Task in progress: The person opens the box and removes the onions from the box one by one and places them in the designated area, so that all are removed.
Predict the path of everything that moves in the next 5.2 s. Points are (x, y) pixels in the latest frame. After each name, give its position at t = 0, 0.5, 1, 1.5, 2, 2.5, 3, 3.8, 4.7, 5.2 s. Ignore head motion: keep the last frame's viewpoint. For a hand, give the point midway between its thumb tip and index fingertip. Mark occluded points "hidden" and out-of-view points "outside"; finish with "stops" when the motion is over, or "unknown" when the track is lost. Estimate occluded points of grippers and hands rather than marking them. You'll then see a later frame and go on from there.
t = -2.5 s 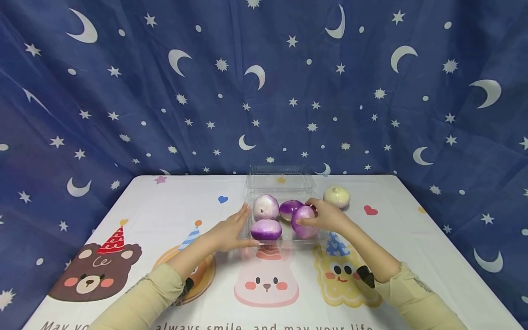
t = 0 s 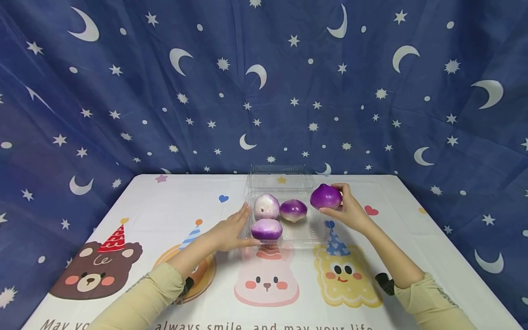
deep purple onion: (326, 198) (336, 194) (347, 194) (357, 194) (360, 194) (363, 192) (364, 191) (362, 196) stops
right hand: (327, 198) (337, 193) (348, 192) (357, 194) (361, 193) (364, 192) (366, 190) (363, 196) (365, 196) (368, 196)

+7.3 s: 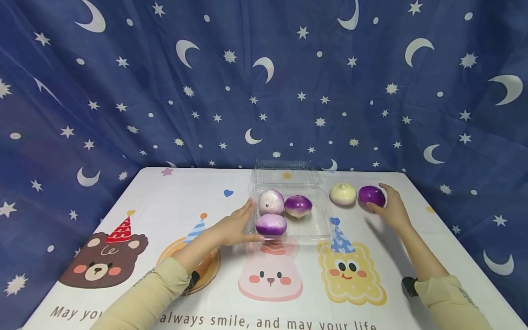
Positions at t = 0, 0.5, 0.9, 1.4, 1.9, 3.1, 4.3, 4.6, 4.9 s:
purple and cream onion: (298, 206) (298, 206) (298, 206) (298, 206) (298, 206) (298, 206) (300, 199) (301, 194) (304, 196)
right hand: (374, 194) (349, 190) (325, 192) (315, 192) (306, 196) (300, 206) (303, 199) (306, 195) (308, 195)

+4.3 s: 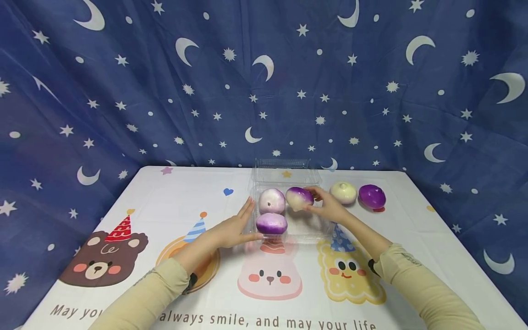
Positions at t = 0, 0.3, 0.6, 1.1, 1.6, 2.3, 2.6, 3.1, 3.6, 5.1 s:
purple and cream onion: (299, 198) (301, 193) (304, 195) (310, 194) (321, 188) (337, 185) (347, 183) (362, 181) (372, 182) (400, 184)
right hand: (303, 198) (306, 194) (308, 194) (315, 192) (325, 187) (343, 182) (351, 181) (366, 179) (377, 179) (406, 180)

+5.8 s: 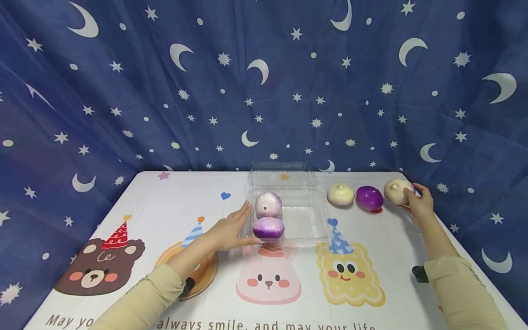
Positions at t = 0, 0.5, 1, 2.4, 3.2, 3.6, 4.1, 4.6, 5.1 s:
right hand: (408, 187) (404, 191) (404, 196) (410, 196) (395, 184) (378, 180) (346, 180) (318, 190) (296, 201)

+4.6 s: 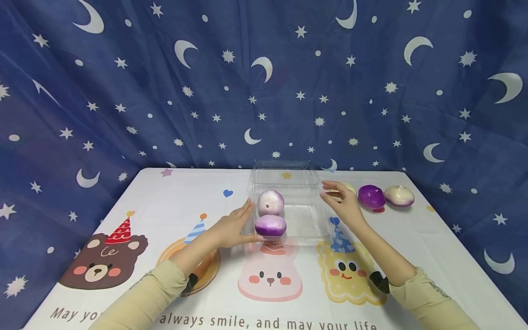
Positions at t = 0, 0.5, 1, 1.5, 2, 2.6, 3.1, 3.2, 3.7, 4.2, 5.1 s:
purple and lilac onion: (271, 225) (271, 225) (271, 225) (271, 225) (271, 225) (269, 226) (269, 225) (270, 225) (270, 223) (273, 219) (290, 220)
right hand: (320, 188) (299, 199) (285, 209) (275, 216) (271, 218) (265, 223) (266, 222) (267, 222) (268, 220) (273, 215) (290, 215)

